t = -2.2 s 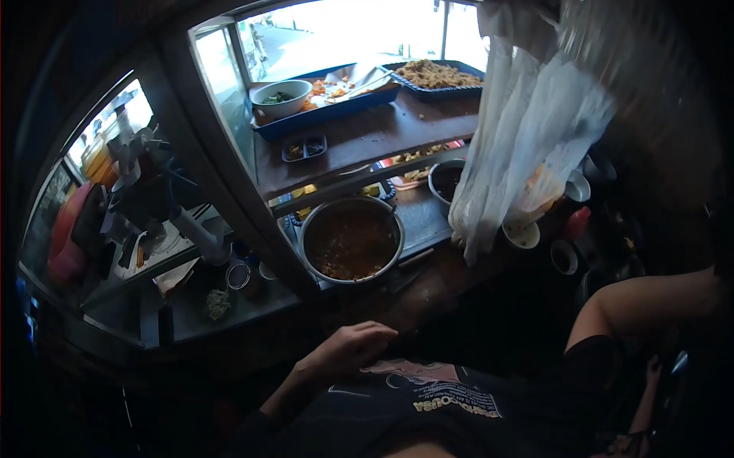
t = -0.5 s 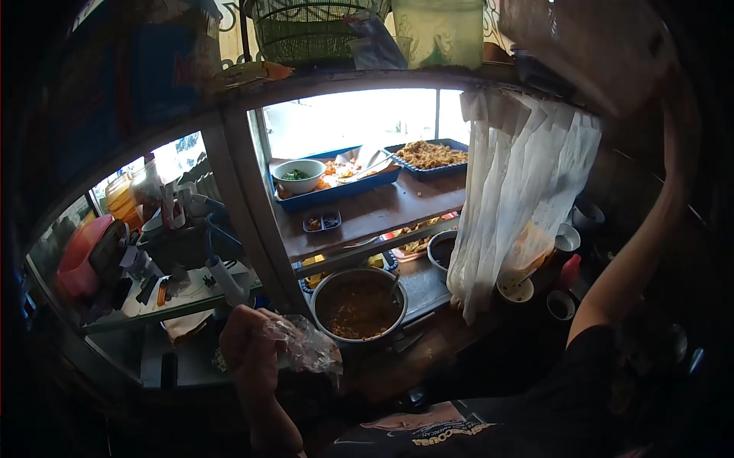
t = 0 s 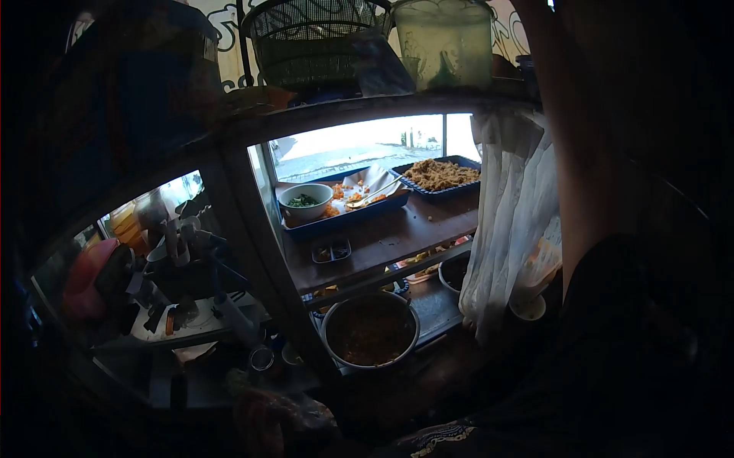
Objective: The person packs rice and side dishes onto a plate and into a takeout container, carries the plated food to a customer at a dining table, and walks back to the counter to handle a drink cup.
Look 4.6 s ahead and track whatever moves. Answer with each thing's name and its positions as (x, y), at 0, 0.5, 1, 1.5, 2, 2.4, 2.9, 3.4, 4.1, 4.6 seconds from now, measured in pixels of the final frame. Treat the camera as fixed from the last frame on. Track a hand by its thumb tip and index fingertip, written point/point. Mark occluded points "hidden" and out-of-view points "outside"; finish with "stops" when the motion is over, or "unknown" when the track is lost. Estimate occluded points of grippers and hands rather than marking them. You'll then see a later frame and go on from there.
small clear plastic bag of food: (328, 409) (334, 420) (426, 446) outside outside outside outside outside outside outside

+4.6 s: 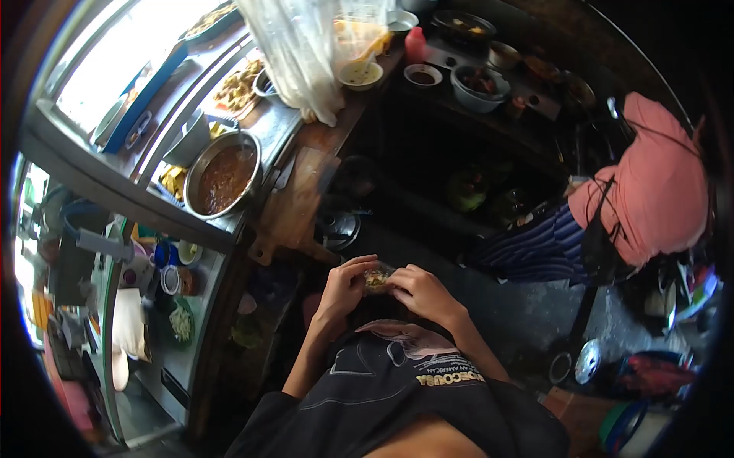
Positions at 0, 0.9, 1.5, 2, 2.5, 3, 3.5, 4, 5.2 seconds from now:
small clear plastic bag of food: (375, 279) (471, 389) outside outside outside hidden hidden hidden hidden
left hand: (362, 279)/(376, 266) (464, 376)/(480, 383) outside outside outside outside outside outside outside
right hand: (394, 295)/(389, 287) (468, 404)/(468, 401) outside outside outside (383, 453)/(388, 446) (355, 454)/(362, 447) (356, 456)/(367, 452) (339, 452)/(342, 454)

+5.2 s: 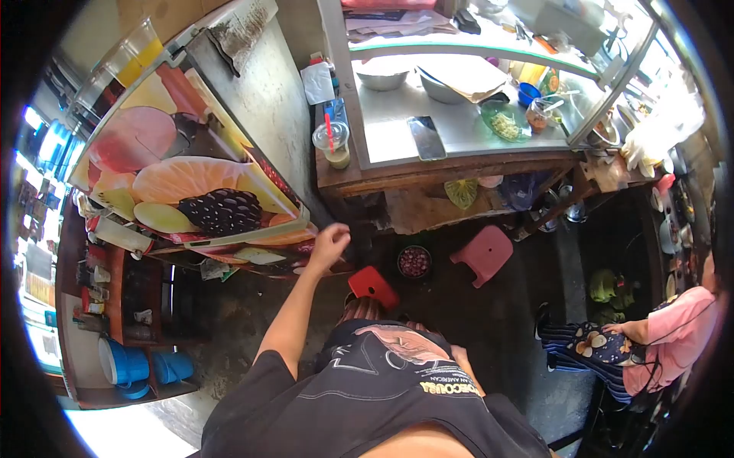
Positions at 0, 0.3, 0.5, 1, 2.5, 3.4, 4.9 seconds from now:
clear plastic drink cup with red straw: (334, 144) (329, 138) (326, 134) (310, 143) (272, 215) (229, 204) (215, 208)
left hand: (348, 237)/(347, 230) (342, 157)/(321, 144) (350, 146)/(328, 130) (335, 160)/(316, 145) (314, 259)/(316, 204) (290, 221)/(278, 190) (267, 216)/(258, 199)
right hand: (445, 345)/(442, 349) (426, 346)/(422, 348) (424, 326)/(420, 322) (350, 185)/(354, 165) (299, 202)/(302, 197) (203, 268)/(217, 261) (154, 280)/(184, 259)

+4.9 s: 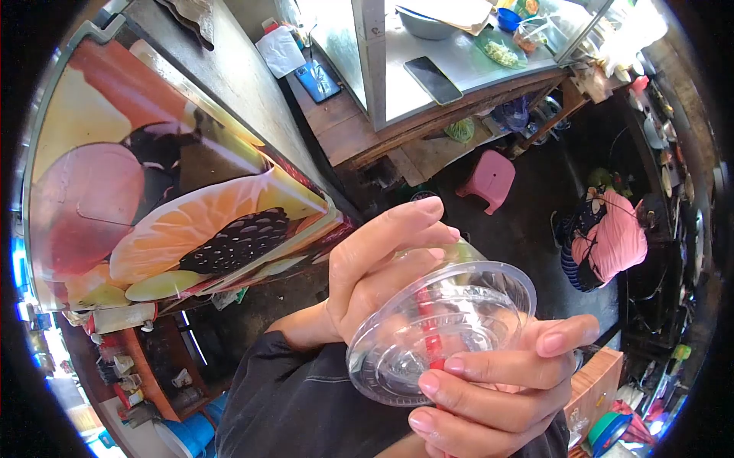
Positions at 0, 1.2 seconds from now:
clear plastic drink cup with red straw: (442, 323) (428, 307)
left hand: (465, 262)/(427, 240) (444, 236)/(401, 228)
right hand: outside/(419, 436) outside/(410, 424)

